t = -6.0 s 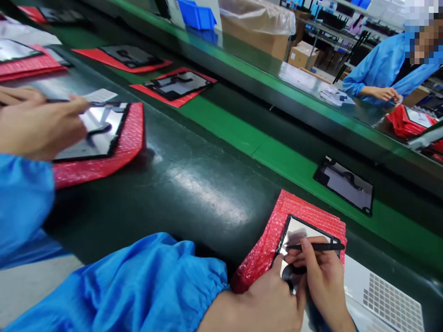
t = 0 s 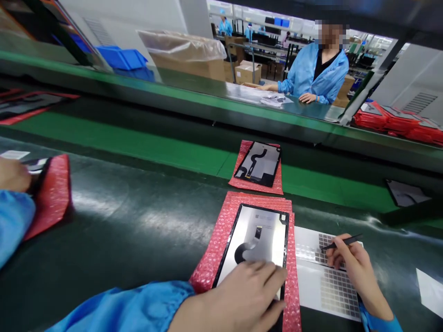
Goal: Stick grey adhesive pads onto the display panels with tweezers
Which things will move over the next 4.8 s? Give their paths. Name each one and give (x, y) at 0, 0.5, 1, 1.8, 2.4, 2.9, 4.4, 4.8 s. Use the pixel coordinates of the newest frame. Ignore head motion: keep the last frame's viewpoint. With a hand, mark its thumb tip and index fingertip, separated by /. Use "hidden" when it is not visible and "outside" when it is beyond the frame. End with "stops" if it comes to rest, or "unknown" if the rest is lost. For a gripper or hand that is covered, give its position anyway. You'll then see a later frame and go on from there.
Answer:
black tweezers: (342, 242) (313, 238) (309, 239) (309, 238) (354, 280) (353, 277) (259, 222) (264, 222)
display panel with flex cable: (253, 261) (254, 259) (255, 256) (254, 256) (253, 260) (253, 260) (247, 234) (261, 237)
left hand: (280, 306)/(287, 281) (287, 308)/(287, 263) (285, 309)/(286, 261) (284, 307)/(285, 258) (284, 297)/(283, 255) (283, 301)/(283, 254) (265, 281)/(261, 261) (267, 288)/(271, 272)
right hand: (336, 237)/(333, 245) (302, 235)/(300, 243) (299, 236)/(298, 244) (302, 234)/(300, 241) (342, 276)/(339, 281) (338, 274)/(337, 281) (245, 217)/(251, 227) (249, 220)/(254, 229)

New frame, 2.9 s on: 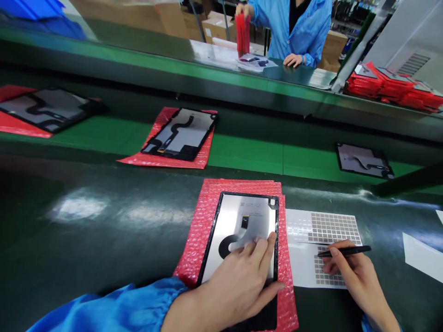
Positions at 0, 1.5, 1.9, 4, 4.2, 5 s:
black tweezers: (345, 251) (243, 211) (250, 210) hidden hidden (339, 218)
display panel with flex cable: (241, 251) (229, 227) (249, 225) (231, 147) (225, 134) (203, 127)
display panel with flex cable: (364, 160) (364, 160) (364, 160) (364, 160) (364, 160) (288, 145)
red bubble-wrap bag: (237, 247) (237, 247) (237, 247) (230, 153) (226, 140) (200, 131)
left hand: (277, 283)/(275, 238) (256, 270)/(251, 249) (260, 272)/(263, 256) (228, 122)/(227, 123) (225, 114)/(219, 111) (269, 133)/(265, 134)
right hand: (331, 250)/(329, 255) (225, 208)/(236, 216) (232, 210)/(240, 217) unknown

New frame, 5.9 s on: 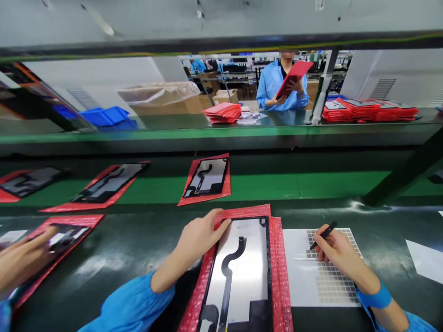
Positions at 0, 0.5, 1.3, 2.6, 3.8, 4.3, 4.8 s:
black tweezers: (323, 235) (324, 234) (325, 234) (284, 234) (349, 272) (343, 268) (338, 256)
display panel with flex cable: (239, 277) (241, 273) (243, 268) (243, 269) (239, 275) (238, 277) (254, 283)
left hand: (230, 219)/(227, 215) (274, 285)/(276, 265) (275, 297)/(276, 281) (271, 293)/(272, 269) (268, 279)/(266, 254) (268, 289)/(269, 256) outside/(268, 286)
right hand: (313, 233)/(316, 240) (315, 232)/(320, 240) (313, 233)/(321, 241) (275, 234)/(279, 243) (338, 270)/(337, 277) (331, 268)/(333, 278) (331, 251)/(334, 266)

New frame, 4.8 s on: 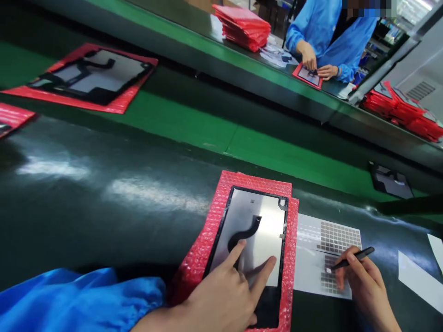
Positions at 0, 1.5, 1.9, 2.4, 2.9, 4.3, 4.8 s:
black tweezers: (353, 258) (253, 206) (257, 204) (342, 228) (347, 235) hidden hidden
display panel with flex cable: (251, 251) (253, 223) (250, 227) (250, 257) (313, 267) (417, 136) (417, 136)
display panel with flex cable: (391, 181) (391, 181) (391, 181) (391, 181) (391, 181) (391, 181) (366, 173)
red bubble-wrap bag: (246, 246) (246, 246) (246, 246) (245, 246) (281, 243) (440, 144) (440, 144)
left hand: (249, 316)/(270, 261) (256, 270)/(259, 249) (252, 275)/(255, 248) (211, 216)/(204, 225) (232, 190)/(234, 193) (300, 141)/(296, 137) unknown
right hand: (349, 253)/(343, 263) (237, 205)/(241, 214) (242, 201)/(245, 207) (340, 223)/(331, 225) (342, 230)/(332, 229) unknown

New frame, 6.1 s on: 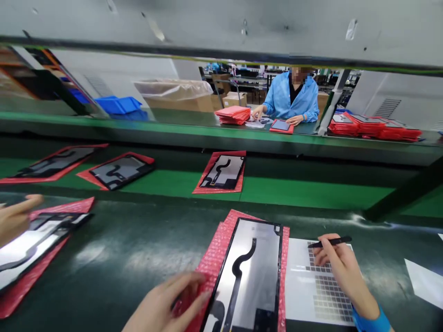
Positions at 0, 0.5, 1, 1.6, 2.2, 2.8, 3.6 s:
black tweezers: (330, 242) (328, 256) (328, 254) (293, 243) (294, 242) (294, 242) (345, 291)
display panel with flex cable: (249, 277) (250, 287) (248, 286) (254, 281) (252, 281) (250, 283) (247, 284)
left hand: (206, 296)/(209, 278) (212, 304)/(223, 267) (207, 301)/(221, 264) (278, 306)/(280, 275) (279, 305)/(280, 272) (278, 306)/(280, 270) (275, 296)/(276, 262)
right hand: (322, 239)/(319, 242) (321, 252)/(321, 259) (322, 251)/(322, 259) (289, 238)/(290, 246) (288, 241)/(287, 250) (287, 240)/(287, 249) (334, 289)/(331, 294)

